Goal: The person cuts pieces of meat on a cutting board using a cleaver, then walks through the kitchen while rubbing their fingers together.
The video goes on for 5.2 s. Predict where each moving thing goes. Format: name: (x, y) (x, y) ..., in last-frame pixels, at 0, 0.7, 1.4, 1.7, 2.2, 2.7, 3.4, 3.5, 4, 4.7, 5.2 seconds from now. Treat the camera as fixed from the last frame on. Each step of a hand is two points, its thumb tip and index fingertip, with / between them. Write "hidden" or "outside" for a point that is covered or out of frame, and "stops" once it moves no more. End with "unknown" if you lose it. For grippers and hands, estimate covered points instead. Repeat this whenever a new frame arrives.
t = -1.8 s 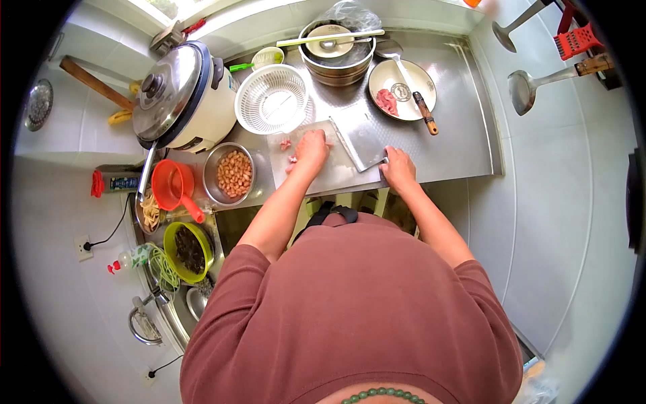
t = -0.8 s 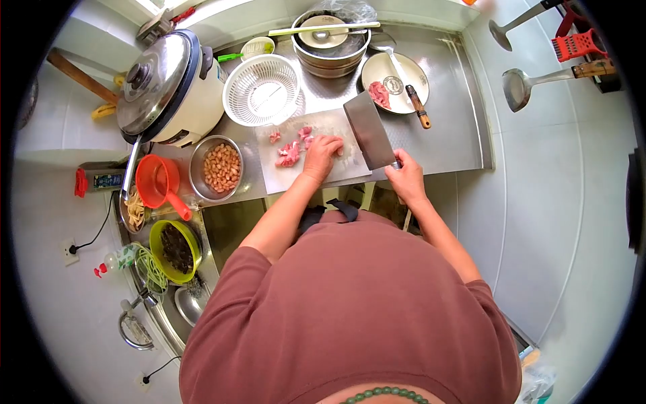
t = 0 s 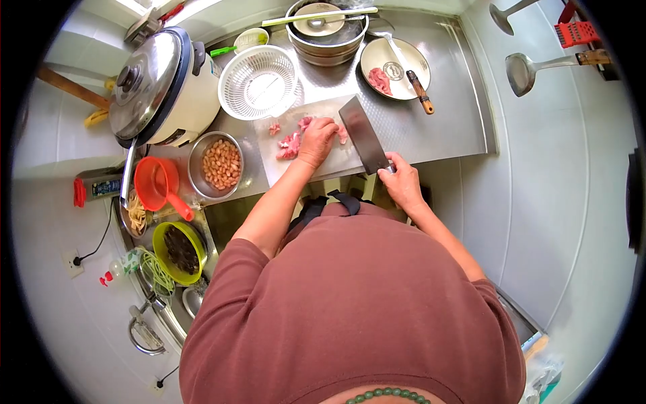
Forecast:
steel cleaver with wooden handle: (366, 138) (350, 138) (360, 144) (350, 148) (357, 138) (357, 137) (349, 143) (345, 138) (342, 134) (348, 147) (337, 133)
raw meat pieces: (339, 133) (339, 131) (313, 134) (313, 134) (318, 125) (334, 136) stops
left hand: (334, 134)/(336, 128) (339, 136)/(340, 131) (310, 125)/(313, 120) (312, 131)/(310, 129) (317, 120)/(317, 118) (329, 128)/(330, 118) (334, 138)/(335, 133) (333, 138)/(335, 132) (335, 141)/(335, 136) stops
right hand: (382, 171)/(384, 158) (358, 170)/(363, 161) (377, 178)/(377, 167) (371, 177)/(374, 172) (375, 167)/(374, 158) (375, 166)/(374, 157) (367, 173)/(368, 164) (362, 166)/(363, 156) (358, 160)/(359, 150) (367, 175)/(370, 172) (354, 160)/(356, 153)

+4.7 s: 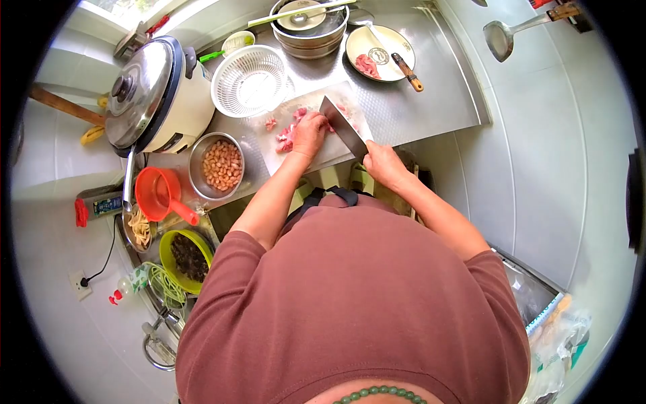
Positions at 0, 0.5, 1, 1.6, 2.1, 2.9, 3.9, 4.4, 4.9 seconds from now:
steel cleaver with wooden handle: (345, 130) (332, 119) (340, 124) (343, 126) (350, 122) (348, 122) (328, 113) (341, 126) (339, 133)
raw meat pieces: (330, 127) (328, 125) (329, 126) (300, 114) (328, 120) (328, 125) (328, 125) (327, 129) (327, 131)
left hand: (325, 126)/(326, 122) (328, 127)/(328, 124) (323, 129)/(327, 123) (299, 112)/(295, 113) (333, 116)/(329, 117) (326, 123)/(327, 119) (326, 132)/(327, 125) (321, 126)/(323, 124) (325, 131)/(325, 128)
right hand: (368, 155)/(370, 152) (353, 142)/(354, 136) (363, 147)/(361, 139) (368, 150)/(368, 146) (370, 147)/(371, 141) (370, 148)/(370, 144) (348, 139)/(350, 134) (361, 153)/(364, 148) (358, 159)/(363, 156)

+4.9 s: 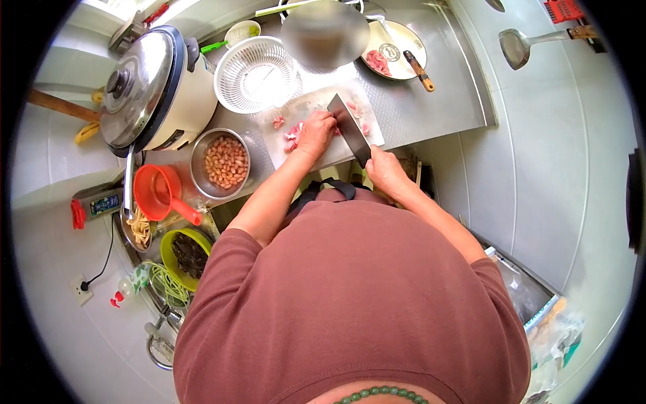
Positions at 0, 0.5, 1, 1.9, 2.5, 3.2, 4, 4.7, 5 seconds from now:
steel cleaver with wooden handle: (350, 132) (342, 118) (343, 130) (350, 124) (348, 124) (350, 124) (353, 127) (355, 139) (358, 130)
raw meat pieces: (336, 129) (335, 128) (300, 135) (302, 132) (297, 134) (326, 117) (324, 119) (313, 126) (313, 125)
left hand: (334, 129)/(334, 125) (332, 127)/(334, 123) (295, 121)/(296, 116) (300, 120)/(304, 122) (295, 121)/(293, 125) (320, 130)/(322, 125) (327, 119)/(325, 112) (313, 129)/(311, 125) (311, 118)/(309, 118)
right hand: (369, 160)/(373, 156) (361, 144)/(362, 136) (368, 156)/(368, 149) (371, 151)/(373, 142) (371, 152)/(373, 142) (371, 152)/(374, 143) (376, 155)/(374, 147) (380, 164)/(378, 158) (380, 156)/(379, 149)

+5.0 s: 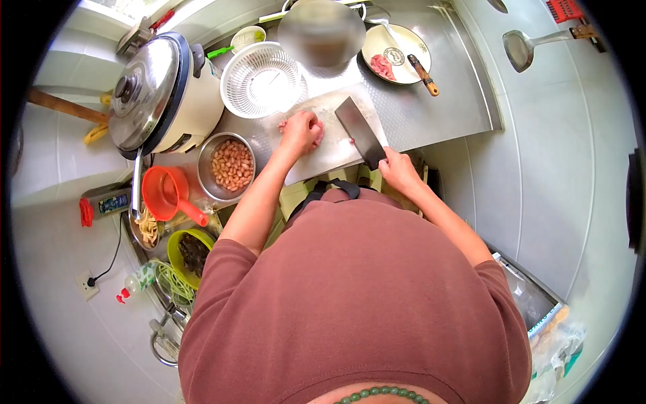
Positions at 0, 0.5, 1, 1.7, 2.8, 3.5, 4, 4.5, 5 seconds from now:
steel cleaver with wooden handle: (361, 134) (362, 134) (361, 134) (356, 136) (337, 129) (328, 129) (331, 128) (354, 152) (368, 137)
raw meat pieces: (317, 129) (335, 132) (334, 125) (331, 123) (350, 127) (350, 127) (350, 127) (350, 127) (338, 124)
left hand: (315, 123)/(313, 122) (335, 124)/(336, 118) (324, 121)/(323, 113) (331, 131)/(322, 134) (330, 136)/(323, 138) (324, 138)/(320, 140) (323, 141)/(314, 141) (314, 142)/(310, 131) (331, 132)/(337, 127)
right hand: (383, 161)/(382, 154) (382, 161)/(382, 156) (381, 162)/(381, 157) (380, 165)/(381, 159) (363, 152)/(364, 149) (353, 157)/(354, 152) (352, 153)/(353, 147) (384, 175)/(386, 170) (392, 164)/(392, 158)

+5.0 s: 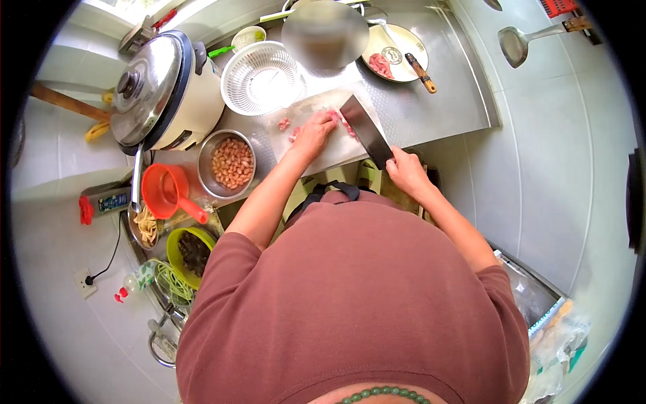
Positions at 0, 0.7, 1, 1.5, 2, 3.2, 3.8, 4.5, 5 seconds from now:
steel cleaver with wooden handle: (367, 133) (358, 129) (352, 131) (341, 120) (347, 127) (337, 117) (363, 115) (376, 124) (371, 125)
raw meat pieces: (337, 120) (333, 118) (334, 121) (354, 122) (332, 125) (332, 126) (340, 128) (354, 127) (348, 131)
left hand: (331, 129)/(337, 124) (328, 134)/(335, 125) (332, 125)/(333, 121) (335, 125)/(333, 121) (319, 116)/(324, 111) (328, 126)/(330, 124) (325, 126)/(325, 115) (335, 139)/(334, 115) (340, 146)/(333, 107)
right hand: (391, 160)/(391, 153) (378, 157)/(378, 149) (373, 159)/(375, 152) (358, 148)/(362, 145) (368, 154)/(371, 147) (354, 140)/(356, 122) (378, 140)/(375, 134) (394, 155)/(391, 141) (386, 151)/(384, 138)

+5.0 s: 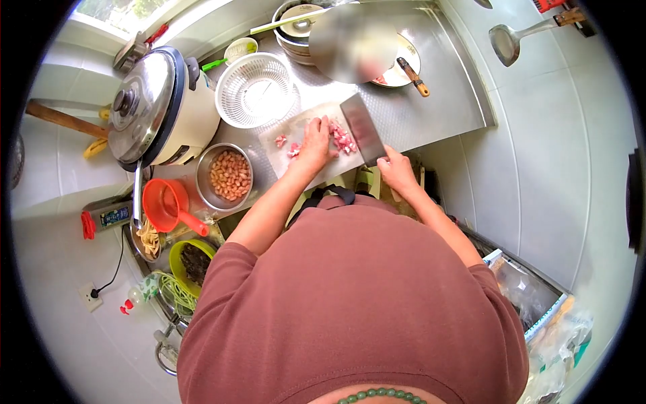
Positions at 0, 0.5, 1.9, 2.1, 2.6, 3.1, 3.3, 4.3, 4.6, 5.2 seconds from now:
steel cleaver with wooden handle: (364, 132) (374, 145) (399, 75) (395, 65) (397, 64) (401, 71) (390, 81) (344, 127) (355, 124) (379, 117)
raw meat pieces: (342, 139) (342, 140) (375, 61) (373, 61) (379, 73) (376, 71) stops
left hand: (335, 155)/(326, 116) (339, 155)/(329, 118) (366, 67)/(364, 48) (366, 65)/(364, 52) (372, 72)/(375, 70) (366, 77)/(373, 68) (345, 91)/(351, 79) (311, 139)/(305, 138) (311, 124)/(310, 119) (340, 107)/(340, 107)
right hand: (381, 158)/(379, 145) (384, 171)/(381, 166) (405, 87)/(404, 86) (406, 84)/(404, 83) (413, 82)/(408, 73) (417, 91)/(413, 87) (411, 103)/(405, 102) (368, 146)/(360, 139) (377, 144)/(369, 138) (400, 140)/(392, 135)

